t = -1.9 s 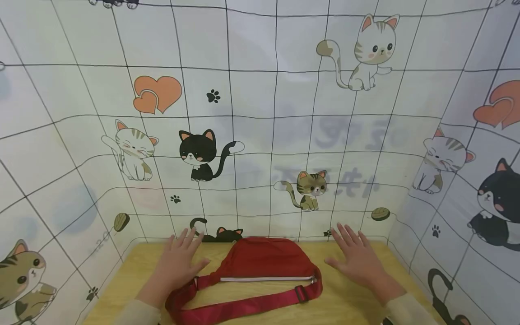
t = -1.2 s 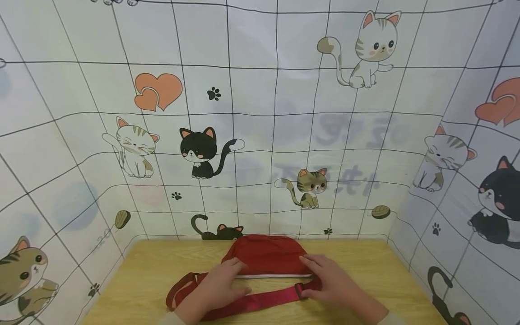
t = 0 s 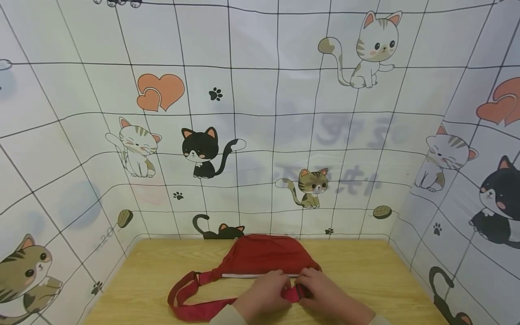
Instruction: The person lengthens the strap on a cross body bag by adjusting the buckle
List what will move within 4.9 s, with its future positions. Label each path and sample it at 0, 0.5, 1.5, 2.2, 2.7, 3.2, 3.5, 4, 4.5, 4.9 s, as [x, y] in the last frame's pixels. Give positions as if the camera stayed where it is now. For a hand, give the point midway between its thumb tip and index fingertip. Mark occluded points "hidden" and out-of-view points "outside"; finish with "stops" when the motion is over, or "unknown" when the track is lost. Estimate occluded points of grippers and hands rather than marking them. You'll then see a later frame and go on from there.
left hand: [293, 299] [293, 294] [294, 282] [293, 278] [295, 277] [292, 277] [285, 282] [288, 282] [294, 282] [284, 285]
right hand: [300, 295] [299, 289] [302, 281] [301, 281] stops

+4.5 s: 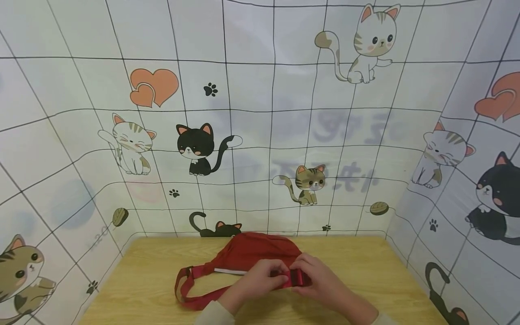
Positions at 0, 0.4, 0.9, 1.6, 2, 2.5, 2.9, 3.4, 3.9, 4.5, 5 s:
left hand: [292, 279] [281, 282] [289, 280] [293, 276] [294, 280] [293, 279] [295, 279] [295, 280] [293, 280] stops

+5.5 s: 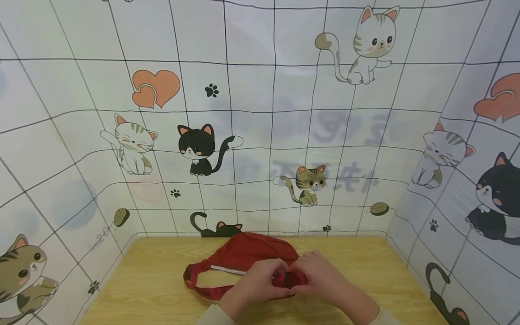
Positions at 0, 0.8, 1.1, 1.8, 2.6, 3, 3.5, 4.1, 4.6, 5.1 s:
left hand: [296, 283] [288, 279] [287, 278] [287, 278] [287, 276] [286, 276] [284, 276] [281, 275] stops
right hand: [294, 283] [302, 266] [303, 273] [299, 291] [298, 283] [297, 279] [306, 282] [301, 282] [295, 281] [299, 276]

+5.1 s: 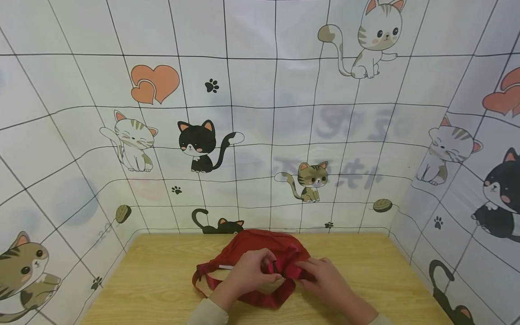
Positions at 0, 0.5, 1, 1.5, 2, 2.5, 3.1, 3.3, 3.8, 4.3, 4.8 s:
left hand: [281, 272] [276, 268] [279, 268] [278, 268] [274, 266] [266, 263] [261, 261] [260, 260] [262, 261] [268, 262] [270, 264]
right hand: [301, 273] [308, 275] [288, 277] [288, 273] [294, 270] [303, 270] [309, 270] [309, 269] [301, 270] [270, 262] [269, 265]

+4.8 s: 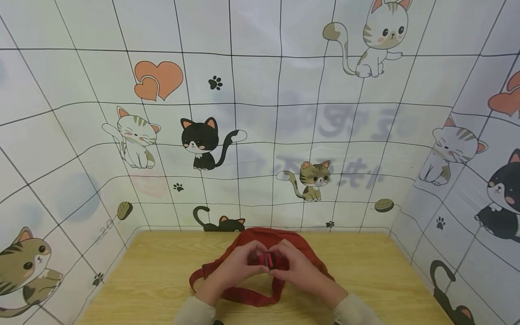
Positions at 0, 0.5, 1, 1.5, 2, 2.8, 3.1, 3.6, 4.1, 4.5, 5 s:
left hand: [271, 263] [264, 263] [262, 271] [264, 271] [266, 271] [272, 269] [273, 267] [276, 263] [271, 266] [273, 264] [276, 265]

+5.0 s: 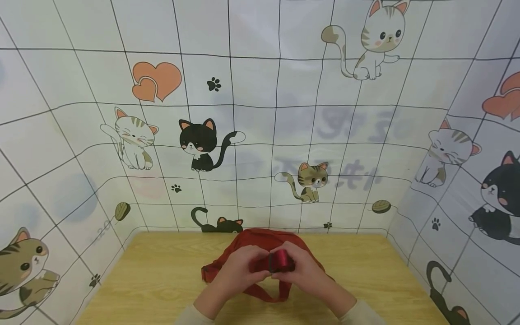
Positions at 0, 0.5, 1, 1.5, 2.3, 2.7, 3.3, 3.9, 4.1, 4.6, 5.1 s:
left hand: [274, 266] [275, 264] [276, 268] [272, 268] [272, 269] [267, 267] [268, 268] [265, 266] stops
right hand: [274, 265] [277, 265] [275, 268] [280, 261] [272, 269] [281, 264] [268, 270] [276, 263] [285, 260] [291, 260] [307, 276]

